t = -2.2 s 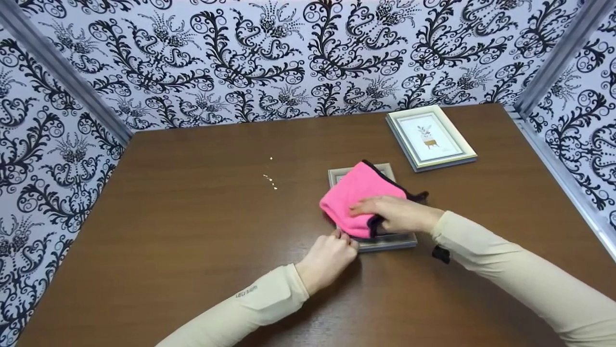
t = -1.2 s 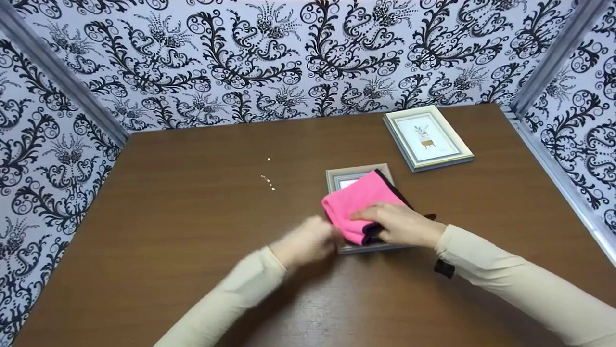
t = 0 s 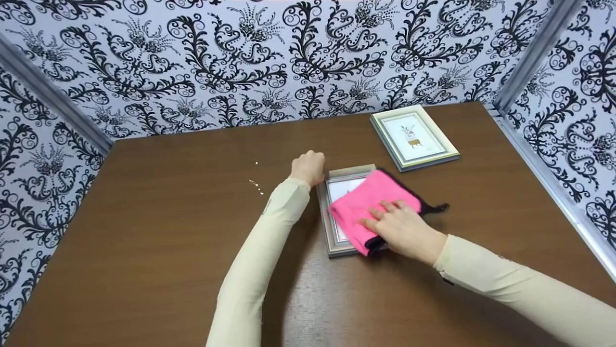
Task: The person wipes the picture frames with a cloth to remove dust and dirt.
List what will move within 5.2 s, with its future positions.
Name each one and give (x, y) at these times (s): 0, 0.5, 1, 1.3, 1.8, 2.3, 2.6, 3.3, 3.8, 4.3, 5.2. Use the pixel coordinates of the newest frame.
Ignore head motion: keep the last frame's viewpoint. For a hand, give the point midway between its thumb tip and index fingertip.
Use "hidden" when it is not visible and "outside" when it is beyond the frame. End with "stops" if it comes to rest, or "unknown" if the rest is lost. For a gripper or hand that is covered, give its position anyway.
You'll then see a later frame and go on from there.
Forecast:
pink cloth with black trim: (375, 209) (368, 215) (360, 230) (393, 224) (350, 241) (360, 230) (390, 210) (394, 234) (361, 251) (406, 220) (343, 194)
grey-beige picture frame: (358, 209) (357, 209) (358, 208) (357, 209) (357, 209) (357, 203) (346, 197) stops
left hand: (322, 172) (324, 170) (325, 172) (326, 172) (325, 172) (322, 171) (310, 169) (310, 170) (313, 172) (313, 171) (308, 167)
right hand: (374, 229) (367, 238) (371, 246) (395, 244) (358, 257) (372, 245) (397, 227) (388, 251) (372, 266) (410, 235) (332, 210)

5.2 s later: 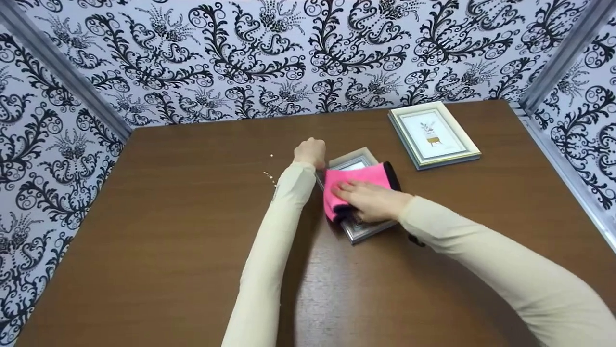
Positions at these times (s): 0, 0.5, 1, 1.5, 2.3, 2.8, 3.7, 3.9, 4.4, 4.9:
pink cloth with black trim: (358, 190) (366, 218) (353, 207) (346, 192) (344, 192) (341, 185) (378, 208) (394, 188) (405, 174) (380, 166)
grey-beige picture frame: (360, 194) (362, 193) (362, 192) (361, 193) (360, 194) (361, 193) (361, 193) (361, 193) (362, 192) (373, 211)
left hand: (323, 161) (321, 164) (322, 165) (322, 165) (323, 166) (321, 163) (331, 170) (345, 196) (374, 236) (355, 251)
right hand: (346, 205) (363, 235) (346, 221) (340, 209) (335, 207) (336, 202) (386, 218) (405, 191) (419, 171) (392, 164)

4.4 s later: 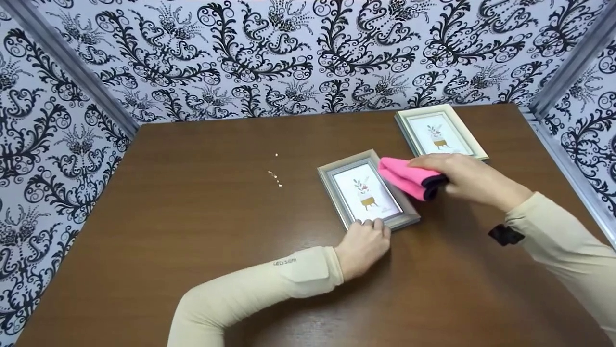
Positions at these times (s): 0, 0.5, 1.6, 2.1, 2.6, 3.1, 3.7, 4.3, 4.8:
pink cloth with black trim: (411, 177) (385, 169) (333, 205) (349, 179) (360, 168) (334, 208) (360, 165) (338, 199) (357, 173)
grey-beige picture frame: (367, 195) (377, 214) (383, 220) stops
left hand: (377, 239) (358, 254) (376, 255) stops
right hand: (425, 174) (398, 167) (341, 225) (353, 203) (357, 189) (337, 230) (359, 185) (343, 219) (358, 191)

